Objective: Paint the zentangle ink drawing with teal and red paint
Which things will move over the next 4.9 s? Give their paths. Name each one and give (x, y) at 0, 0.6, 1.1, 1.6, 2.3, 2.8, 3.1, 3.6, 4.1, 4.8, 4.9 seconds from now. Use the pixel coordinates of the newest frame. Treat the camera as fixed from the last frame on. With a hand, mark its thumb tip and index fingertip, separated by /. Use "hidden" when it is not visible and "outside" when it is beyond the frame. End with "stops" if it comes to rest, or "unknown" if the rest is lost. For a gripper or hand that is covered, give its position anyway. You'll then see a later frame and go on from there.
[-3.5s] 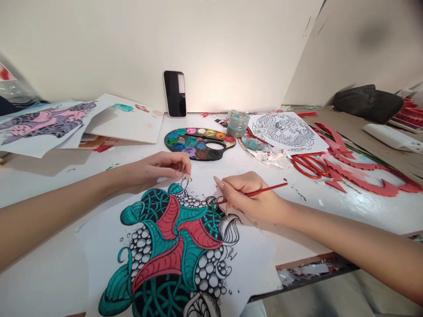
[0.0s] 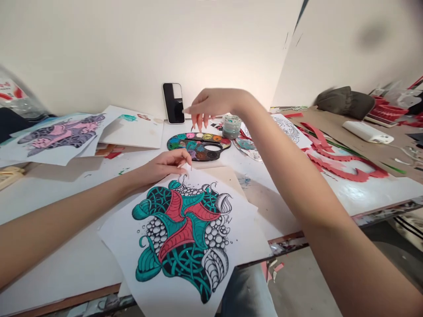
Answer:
thin red paintbrush: (194, 122) (197, 137) (197, 138) (204, 132) (229, 171) (230, 174) (228, 176) (227, 178) (227, 178) (234, 170) (236, 165)
small white tissue wad: (186, 168) (186, 169) (187, 170) (186, 169) (180, 169) (180, 175) (180, 174) (180, 175) (181, 175) (181, 165) (183, 161)
left hand: (189, 171)/(189, 167) (190, 170)/(189, 169) (188, 171)/(189, 170) (188, 169)/(188, 169) (178, 175)/(181, 163) (179, 177)/(182, 169) (178, 177)/(181, 170) (178, 177)/(182, 170) (177, 177)/(181, 170) (183, 167)/(180, 163) (188, 163)/(183, 160)
right hand: (185, 110)/(205, 131) (183, 140)/(194, 143) (184, 119)/(194, 142) (192, 111)/(201, 135) (197, 161)/(212, 181) (201, 174)/(221, 185) (201, 177)/(221, 186) (202, 177)/(221, 187) (203, 176)/(222, 186) (203, 160)/(225, 177) (210, 151)/(219, 167)

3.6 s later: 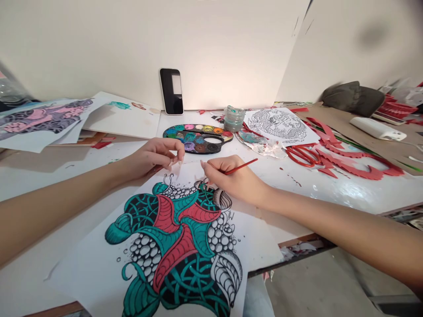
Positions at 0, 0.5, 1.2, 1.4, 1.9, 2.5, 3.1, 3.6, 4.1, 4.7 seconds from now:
thin red paintbrush: (229, 172) (230, 171) (239, 161) (241, 155) (234, 144) (227, 145) (241, 97) (243, 105) (247, 83) (202, 123)
teal and red zentangle drawing: (181, 224) (181, 224) (181, 224) (181, 224) (189, 211) (190, 215) (197, 228) stops
small white tissue wad: (176, 167) (176, 167) (177, 157) (179, 152) (183, 154) (179, 156) stops
left hand: (173, 170)/(178, 162) (172, 169)/(177, 162) (179, 159)/(176, 154) (185, 154)/(179, 151) (188, 156)/(180, 154) (185, 162)/(177, 156) (185, 163)/(178, 159) (185, 162)/(179, 160) (184, 162)/(179, 158) (186, 162)/(181, 155)
right hand: (201, 170)/(222, 182) (202, 169)/(223, 180) (203, 148)/(227, 170) (211, 137)/(220, 159) (218, 128)/(223, 149) (208, 129)/(207, 149) (241, 63)/(246, 86) (245, 95)/(246, 97) (251, 59)/(248, 84) (182, 119)/(200, 129)

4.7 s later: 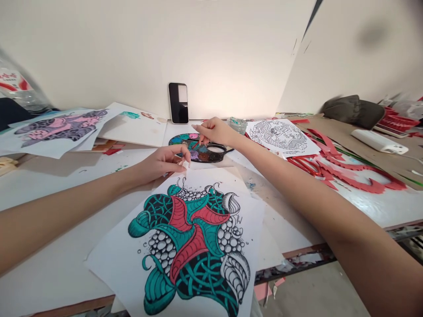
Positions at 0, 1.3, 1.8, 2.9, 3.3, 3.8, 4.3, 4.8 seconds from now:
thin red paintbrush: (206, 134) (245, 176) (248, 176) (250, 179) stops
left hand: (190, 170)/(185, 164) (189, 174)/(185, 169) (189, 175)/(184, 172) stops
right hand: (187, 129)/(204, 139) (204, 168)/(224, 189) (217, 178)/(233, 194) (218, 181)/(237, 194) (219, 181)/(236, 194) stops

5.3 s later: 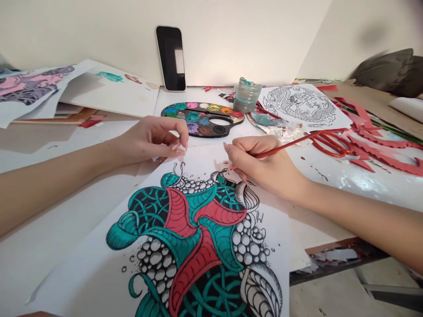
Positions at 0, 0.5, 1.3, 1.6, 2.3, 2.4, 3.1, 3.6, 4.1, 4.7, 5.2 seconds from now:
thin red paintbrush: (272, 151) (272, 152) (272, 150) (272, 149) (272, 149) (275, 149) (270, 161) (270, 161) (270, 161) (269, 161) (273, 147)
left hand: (187, 152)/(180, 150) (186, 153)/(180, 149) (187, 152)/(181, 149) (187, 151)/(181, 149) (189, 153)/(180, 150) (190, 153)/(180, 150) (186, 154)/(180, 150) (187, 154)/(179, 150) (187, 154)/(179, 150) (188, 154)/(179, 150) (181, 147)/(171, 142)
right hand: (226, 152)/(245, 174) (225, 157)/(244, 177) (224, 156)/(246, 175) (224, 157)/(245, 177) (223, 156)/(248, 177) (222, 153)/(249, 175) (215, 164)/(237, 185) (220, 165)/(240, 186) (219, 163)/(242, 185) (216, 164)/(241, 186) (212, 141)/(243, 167)

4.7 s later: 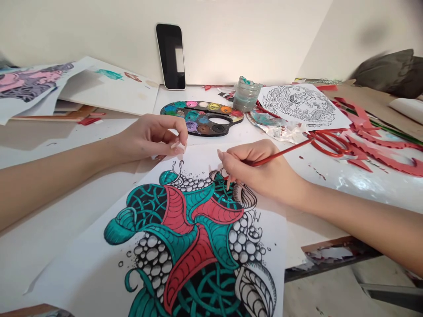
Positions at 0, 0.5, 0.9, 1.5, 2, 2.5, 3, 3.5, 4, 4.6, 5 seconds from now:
thin red paintbrush: (267, 159) (270, 145) (249, 82) (252, 65) (248, 39) (208, 95) (201, 81) (191, 95) (193, 93) (192, 87) (191, 83)
left hand: (186, 152)/(178, 148) (180, 145)/(170, 140) (182, 145)/(179, 142) (197, 156)/(183, 150) (195, 156)/(178, 152) (192, 148)/(159, 151) (193, 157)/(161, 156) stops
right hand: (215, 162)/(239, 184) (210, 139)/(241, 165) (256, 36)/(249, 85) (261, 20)/(265, 60) outside/(255, 38) (187, 88)/(206, 107) (188, 59)/(205, 86) (185, 82)/(186, 99) (185, 78)/(189, 97) (183, 70)/(189, 90) (174, 61)/(188, 88)

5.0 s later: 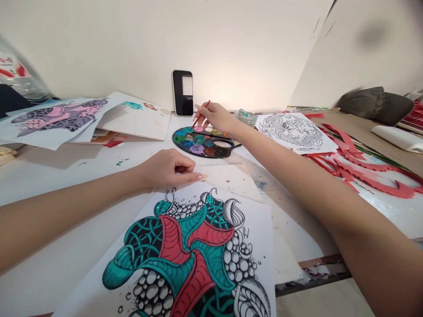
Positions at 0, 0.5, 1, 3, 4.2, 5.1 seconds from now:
thin red paintbrush: (200, 115) (201, 115) (221, 122) (219, 123) (264, 183) (253, 192)
teal and red zentangle drawing: (191, 250) (191, 250) (191, 250) (191, 250) (212, 257) (211, 265)
left hand: (199, 175)/(174, 173) (200, 175)/(174, 174) (201, 176)/(174, 173) (201, 178)/(177, 174) (196, 191)/(172, 184) (199, 191)/(173, 184)
right hand: (188, 100)/(197, 119) (196, 98)/(197, 119) (219, 100)/(218, 126) (210, 118)/(211, 132) (220, 184)/(249, 200) (209, 187)/(236, 205)

